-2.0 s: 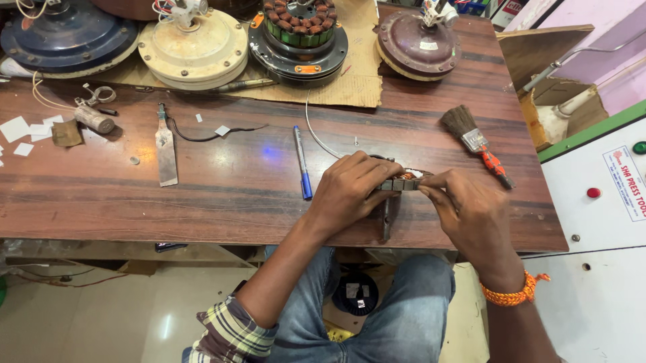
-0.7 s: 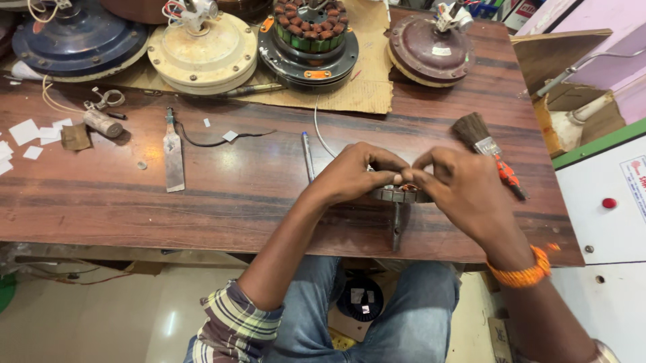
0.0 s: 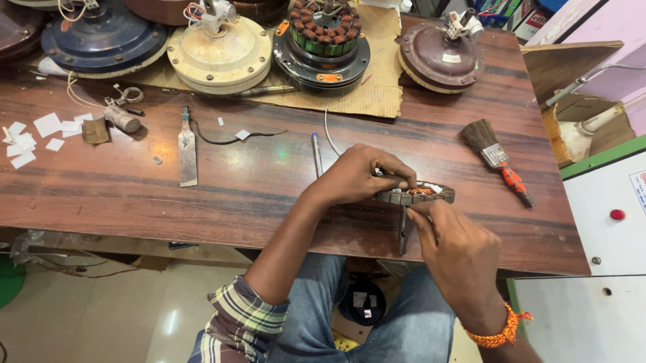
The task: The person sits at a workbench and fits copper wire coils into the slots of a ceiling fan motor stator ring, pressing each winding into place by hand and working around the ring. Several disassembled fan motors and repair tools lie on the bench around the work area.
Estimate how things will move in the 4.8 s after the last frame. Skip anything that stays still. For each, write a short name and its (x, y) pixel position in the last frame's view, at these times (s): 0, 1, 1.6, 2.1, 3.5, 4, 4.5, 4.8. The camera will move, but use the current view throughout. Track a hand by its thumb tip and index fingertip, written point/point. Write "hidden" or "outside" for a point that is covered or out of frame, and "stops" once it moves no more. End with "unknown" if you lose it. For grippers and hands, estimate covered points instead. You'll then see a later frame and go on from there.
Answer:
left hand: (402, 188)/(414, 177) (404, 207)/(415, 183) (420, 219)/(416, 183) (415, 187)/(423, 178) (412, 209)/(420, 182) (412, 207)/(424, 181) (424, 212)/(421, 177) (423, 176)/(420, 165)
right hand: (411, 214)/(426, 217) (442, 199)/(448, 192) (428, 171)/(440, 171) (423, 184)/(432, 180) (449, 214)/(457, 212) (445, 200)/(454, 195) (426, 169)/(437, 164) (425, 162)/(441, 155)

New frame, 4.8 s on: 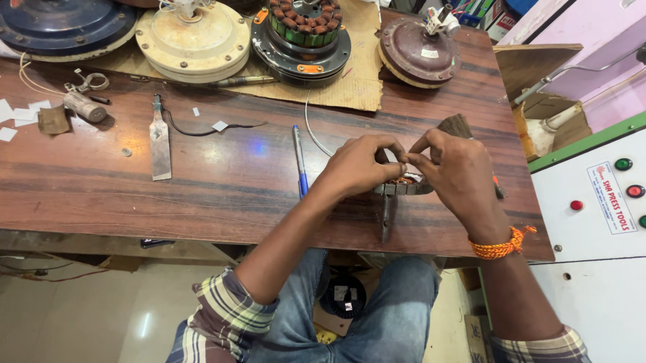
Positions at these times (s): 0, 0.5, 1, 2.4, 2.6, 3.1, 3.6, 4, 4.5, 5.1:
left hand: (402, 170)/(399, 159) (383, 180)/(392, 167) (397, 206)/(403, 167) (390, 199)/(398, 171) (387, 199)/(397, 169) (413, 193)/(396, 171) (388, 176)/(398, 169) (387, 175)/(396, 165) (385, 199)/(397, 171) (390, 198)/(400, 173)
right hand: (404, 156)/(420, 149) (400, 202)/(409, 191) (395, 224)/(395, 218) (425, 179)/(436, 175) (430, 184)/(439, 182) (408, 153)/(417, 149) (405, 181)/(416, 175) (394, 210)/(401, 206) (437, 215)/(439, 207) (429, 187)/(436, 183)

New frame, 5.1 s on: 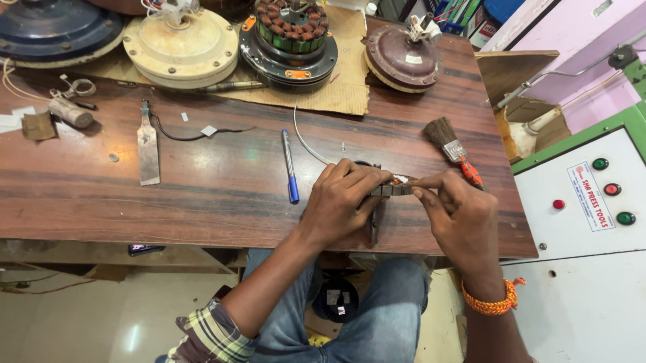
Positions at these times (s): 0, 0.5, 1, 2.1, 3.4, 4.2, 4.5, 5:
left hand: (380, 200)/(389, 175) (394, 175)/(380, 154) (374, 179)/(384, 171) (379, 203)/(388, 175) (393, 175)/(375, 162) (376, 181)/(386, 173) (378, 177)/(386, 172) (381, 205)/(386, 179)
right hand: (417, 188)/(424, 184) (390, 156)/(404, 152) (390, 197)/(393, 189) (408, 195)/(418, 193) (385, 154)/(395, 149) (394, 201)/(398, 194) (380, 226)/(384, 221) (427, 221)/(431, 217)

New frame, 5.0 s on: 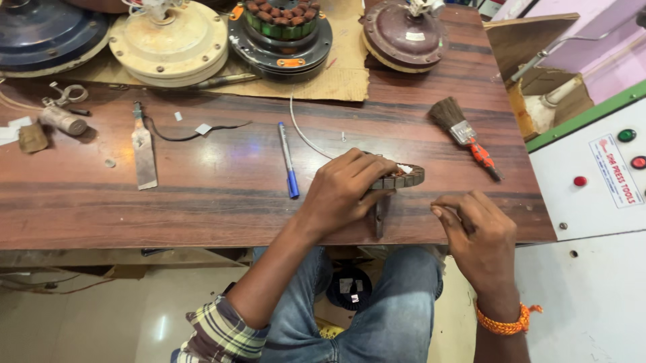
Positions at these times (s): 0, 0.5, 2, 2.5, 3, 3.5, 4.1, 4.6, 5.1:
left hand: (388, 194)/(392, 167) (388, 193)/(390, 165) (387, 172)/(395, 159) (388, 194)/(396, 163) (390, 188)/(396, 161) (391, 190)/(396, 163) (387, 190)/(393, 162) (377, 194)/(383, 163) (376, 195)/(386, 164)
right hand: (437, 207)/(441, 203) (419, 175)/(425, 167) (393, 204)/(404, 200) (433, 210)/(439, 205) (414, 168)/(427, 165) (420, 174)/(435, 170) (415, 169)/(422, 164) (409, 165)/(415, 159) (411, 162)/(421, 159)

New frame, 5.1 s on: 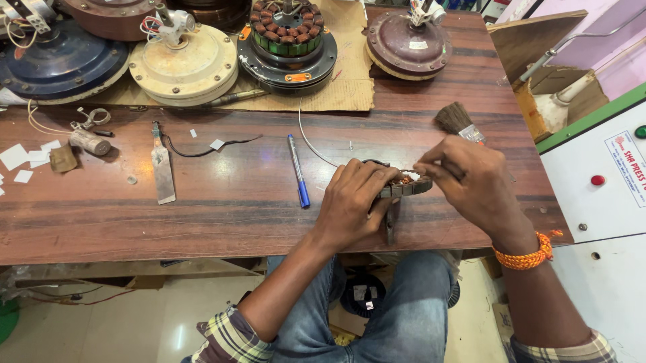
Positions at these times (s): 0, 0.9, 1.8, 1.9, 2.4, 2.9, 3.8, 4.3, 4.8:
left hand: (386, 201)/(395, 170) (398, 170)/(400, 158) (390, 175)/(400, 161) (389, 175)/(398, 163) (402, 200)/(409, 167) (381, 203)/(393, 173) (406, 174)/(399, 158) (386, 180)/(397, 169) (395, 207)/(407, 173)
right hand: (420, 167)/(430, 164) (405, 148)/(415, 144) (417, 207)/(418, 199) (409, 211)/(407, 203) (429, 220)/(428, 214) (418, 200)/(425, 195) (412, 159)/(423, 159) (409, 205)/(414, 198) (409, 227)/(411, 222)

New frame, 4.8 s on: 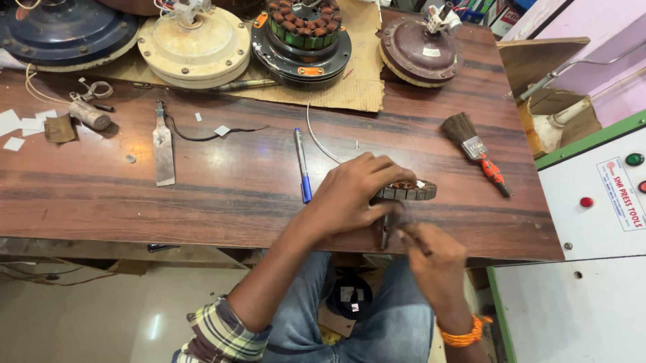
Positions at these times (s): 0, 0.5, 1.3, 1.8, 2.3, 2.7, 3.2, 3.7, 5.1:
left hand: (391, 211)/(407, 178) (392, 202)/(403, 173) (415, 171)/(400, 148) (388, 182)/(397, 173) (387, 181)/(397, 174) (396, 209)/(409, 178) (394, 202)/(398, 174) (408, 214)/(401, 182) (397, 216)/(413, 174)
right hand: (402, 232)/(406, 227) (441, 190)/(444, 184) (410, 154)/(419, 149) (401, 202)/(409, 193) (409, 208)/(413, 205) (409, 230)/(409, 225) (420, 196)/(433, 197) (414, 160)/(425, 160) (414, 232)/(409, 226)

